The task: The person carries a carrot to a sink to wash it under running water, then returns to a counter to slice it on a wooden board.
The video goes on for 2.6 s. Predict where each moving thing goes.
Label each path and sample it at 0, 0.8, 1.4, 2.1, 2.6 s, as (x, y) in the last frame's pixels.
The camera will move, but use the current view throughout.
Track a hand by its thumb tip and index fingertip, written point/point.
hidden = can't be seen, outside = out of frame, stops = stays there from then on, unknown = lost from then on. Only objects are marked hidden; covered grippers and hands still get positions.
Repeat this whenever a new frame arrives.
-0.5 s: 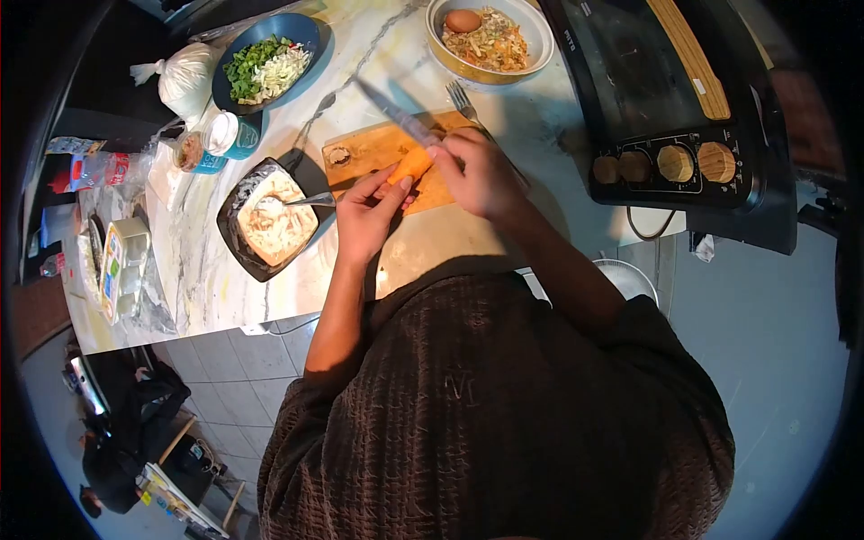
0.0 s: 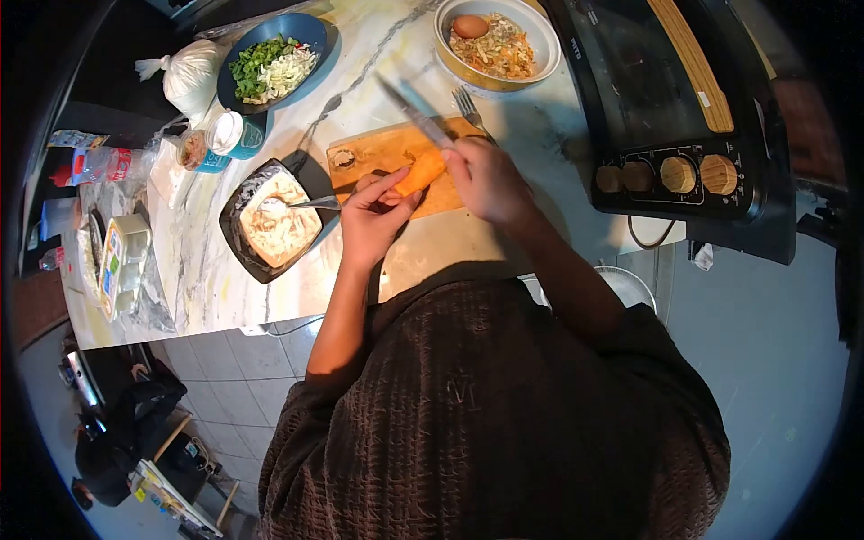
peeled carrot piece: (421, 171) (399, 173) (415, 159) (431, 158) (413, 182)
kitchen knife: (427, 126) (417, 137) (437, 138) (453, 116) (417, 148)
left hand: (414, 198)/(407, 170) (400, 188)/(385, 159) (431, 181)/(396, 137) (433, 189)/(430, 156) (418, 194)/(404, 173)
right hand: (453, 157)/(458, 163) (448, 158)/(458, 164) (461, 171)/(468, 186) (477, 148)/(481, 160) (446, 167)/(453, 167)

